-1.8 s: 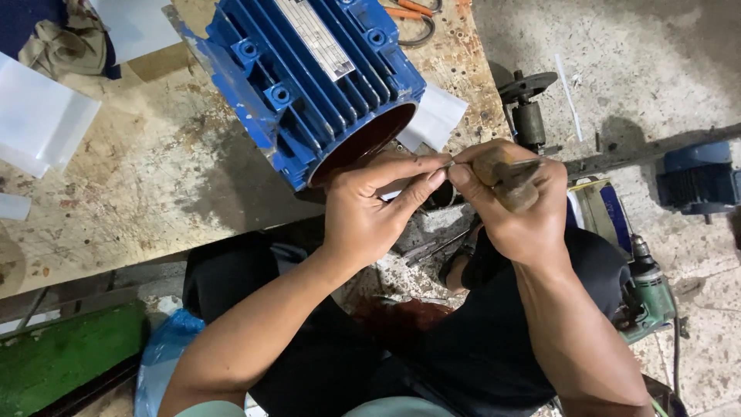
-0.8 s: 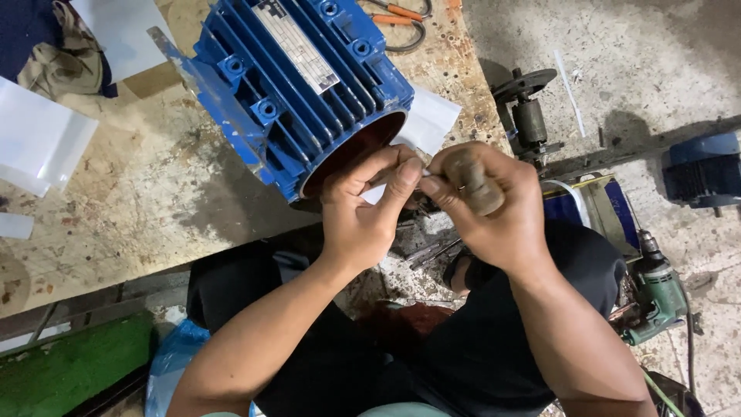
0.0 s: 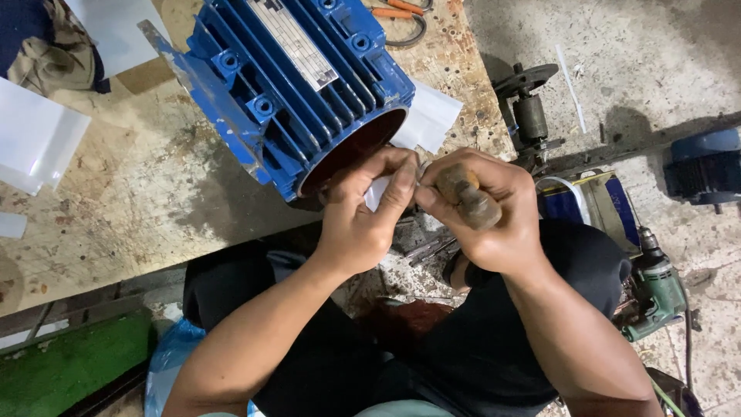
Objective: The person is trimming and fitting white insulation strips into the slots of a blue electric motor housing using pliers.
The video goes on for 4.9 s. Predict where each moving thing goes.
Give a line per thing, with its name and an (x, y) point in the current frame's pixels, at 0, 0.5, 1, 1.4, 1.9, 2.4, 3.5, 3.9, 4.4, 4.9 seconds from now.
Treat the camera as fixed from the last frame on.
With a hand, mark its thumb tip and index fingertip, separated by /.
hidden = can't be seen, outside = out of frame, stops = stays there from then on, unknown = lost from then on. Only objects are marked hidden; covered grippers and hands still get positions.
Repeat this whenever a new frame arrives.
yellow-handled needle-nose pliers: (469, 197) (459, 192) (461, 200) (497, 156) (453, 119) stops
white insulation strip: (382, 188) (386, 176) (399, 184) (395, 166) hidden hidden (440, 169) (435, 182) (427, 190) (420, 197)
left hand: (413, 173)/(422, 184) (415, 174)/(418, 157) (422, 181)/(424, 158) (414, 162)/(420, 140) (414, 174)/(427, 147) (424, 181)/(432, 147) (444, 181)/(442, 161) (437, 174)/(435, 146) (429, 170)/(438, 153) (424, 173)/(426, 149)
right hand: (416, 189)/(444, 205) (446, 211)/(443, 208) (423, 208)/(436, 184) (454, 169)/(480, 118) (441, 153)/(480, 85) (485, 150)/(525, 81) (454, 169)/(462, 156) (441, 162)/(469, 103) (454, 151)/(429, 136) (449, 149)/(424, 130)

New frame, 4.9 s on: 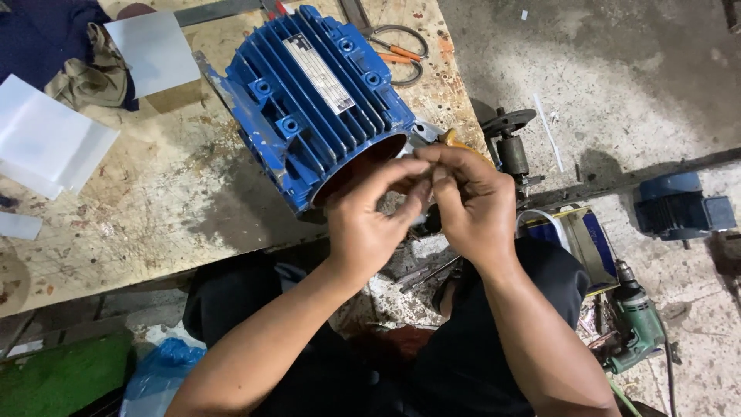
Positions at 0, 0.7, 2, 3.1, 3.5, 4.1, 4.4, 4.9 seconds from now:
blue electric motor housing: (315, 109) (315, 109) (315, 109) (315, 109) (315, 109) (312, 107) (327, 94) (331, 89)
white insulation strip: (419, 208) (436, 185) hidden (411, 192) (375, 164) hidden hidden hidden
left hand: (424, 189)/(426, 166) (435, 187)/(433, 156) (426, 192)/(440, 175) (407, 207)/(408, 178) (313, 177)/(168, 93) (357, 184)/(199, 81) (369, 172)/(230, 70) (371, 159)/(244, 63)
right hand: (445, 168)/(424, 151) (436, 169)/(444, 164) (446, 173)/(430, 165) (414, 212)/(418, 186) (374, 173)/(378, 158) (362, 151)/(373, 150) (377, 149)/(379, 144) (374, 152)/(377, 139)

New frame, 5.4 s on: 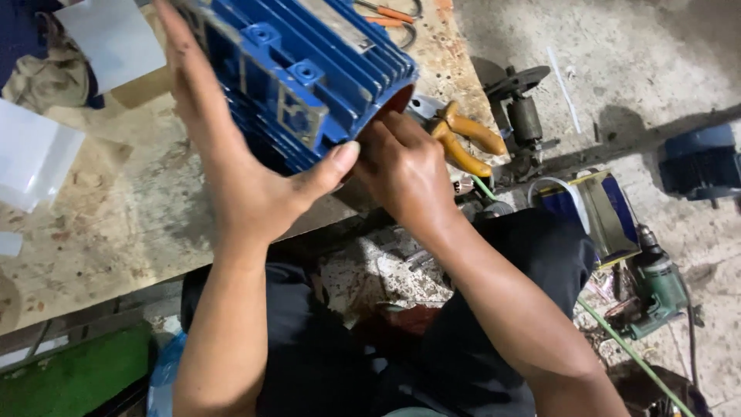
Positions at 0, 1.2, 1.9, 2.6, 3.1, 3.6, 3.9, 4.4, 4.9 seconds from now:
blue electric motor housing: (301, 72) (309, 76) (308, 76) (285, 88) (256, 85) (267, 82) (277, 82) (278, 83) (248, 99)
white insulation strip: hidden hidden hidden hidden hidden hidden hidden (408, 126) (415, 112)
left hand: (357, 157)/(179, 40) (328, 149)/(187, 20) (329, 155)/(185, 18) (313, 184)/(123, 51) (273, 181)/outside (270, 147)/outside (278, 139)/outside (281, 124)/outside (225, 174)/(94, 49)
right hand: (352, 143)/(370, 146) (355, 128)/(371, 128) (362, 113)/(363, 111) (386, 120)/(395, 99) (379, 159)/(380, 119) (382, 136)/(390, 121) (378, 124)/(389, 123) (392, 129)/(406, 129) (417, 120)/(428, 107)

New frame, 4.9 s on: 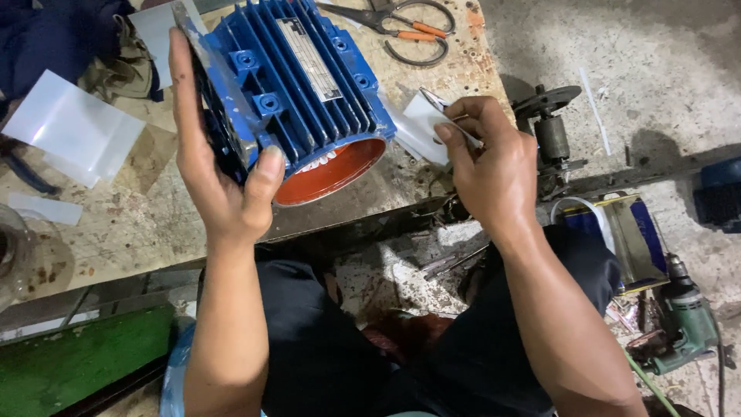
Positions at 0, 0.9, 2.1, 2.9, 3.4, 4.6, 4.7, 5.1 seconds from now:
blue electric motor housing: (292, 98) (256, 117) stops
yellow-handled needle-nose pliers: (463, 125) (463, 125) (463, 125) (463, 125) (463, 125) (485, 116) (517, 110) (471, 194)
white insulation strip: (440, 119) (402, 150) (420, 183) (414, 182) (413, 182) (420, 171) (414, 172) (398, 175)
left hand: (269, 159)/(177, 49) (408, 166)/(405, 155) (424, 189)/(427, 166) (446, 186)/(442, 157) (450, 183)/(441, 162) (431, 169)/(435, 152) (424, 176)/(432, 158) (418, 181)/(421, 156)
right hand: (442, 127)/(453, 115) (401, 178)/(415, 173) (446, 185)/(440, 173) (452, 163)/(456, 158) (449, 178)/(456, 164) (475, 132)/(480, 96) (506, 126)/(520, 79) (452, 215)/(444, 171)

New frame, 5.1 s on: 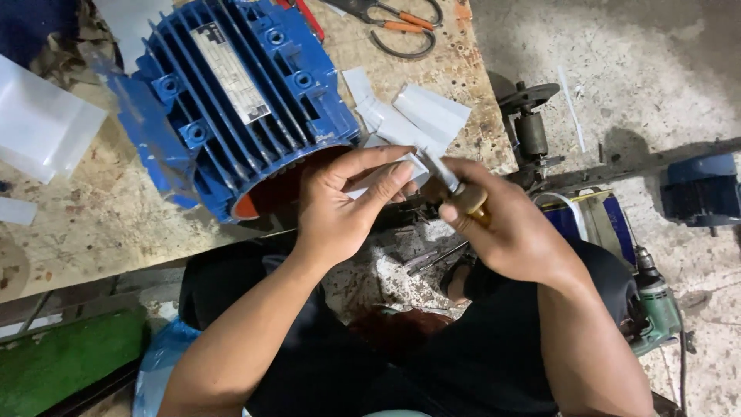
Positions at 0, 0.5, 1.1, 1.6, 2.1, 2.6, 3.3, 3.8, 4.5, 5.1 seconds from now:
yellow-handled needle-nose pliers: (462, 195) (465, 201) (460, 198) (473, 191) (530, 163) (512, 160) (482, 183) (479, 190) (462, 186) (478, 179)
white insulation strip: (388, 174) (392, 178) (391, 179) (403, 174) (454, 192) (405, 185) (389, 190) (387, 192) (380, 190) (384, 183)
left hand: (408, 181)/(412, 154) (416, 181)/(417, 159) (422, 174)/(416, 156) (419, 172)/(421, 151) (438, 200)/(441, 162) (423, 184)/(431, 167) (416, 174)/(424, 162) (416, 173)/(424, 160) (410, 163)/(418, 164) (418, 169)/(422, 165)
right hand: (443, 215)/(433, 169) (445, 220)/(442, 165) (429, 201)/(443, 167) (444, 197)/(444, 160) (467, 186)/(492, 128) (462, 177)/(460, 171) (431, 183)/(448, 201) (436, 173)/(457, 201) (425, 173)/(444, 193) (428, 170)/(450, 194)

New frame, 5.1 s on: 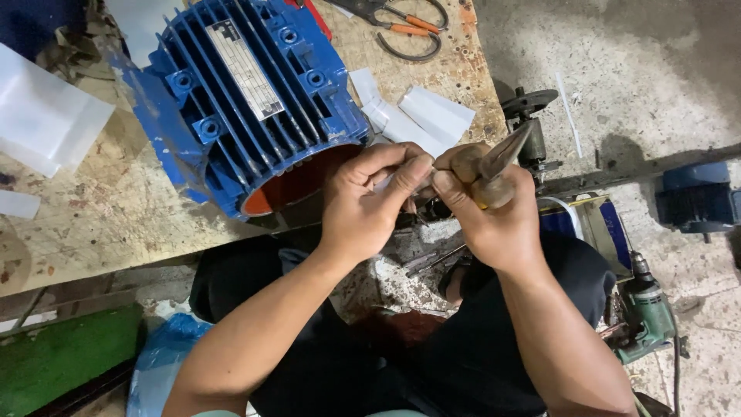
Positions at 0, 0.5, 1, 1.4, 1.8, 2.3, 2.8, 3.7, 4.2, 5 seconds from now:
yellow-handled needle-nose pliers: (486, 176) (489, 178) (498, 189) (495, 196) (472, 208) (469, 202) (486, 144) (454, 109) stops
white insulation strip: (391, 180) (411, 177) (414, 197) (415, 185) (410, 183) (403, 183) (414, 164) (446, 169) (444, 178) (428, 164)
left hand: (425, 167)/(429, 163) (428, 172)/(433, 157) (437, 189)/(444, 178) (437, 178)/(440, 165) (428, 176)/(428, 163) (431, 175)/(430, 159) (423, 163)/(426, 138) (443, 174)/(446, 154) (440, 175)/(444, 161) (421, 170)/(404, 173)
right hand: (436, 167)/(457, 191) (454, 180)/(455, 189) (456, 174)/(466, 198) (457, 180)/(477, 202) (453, 223)/(444, 201) (450, 208)/(446, 183) (472, 176)/(499, 119) (450, 170)/(458, 163) (456, 163)/(450, 149) (445, 165)/(443, 150)

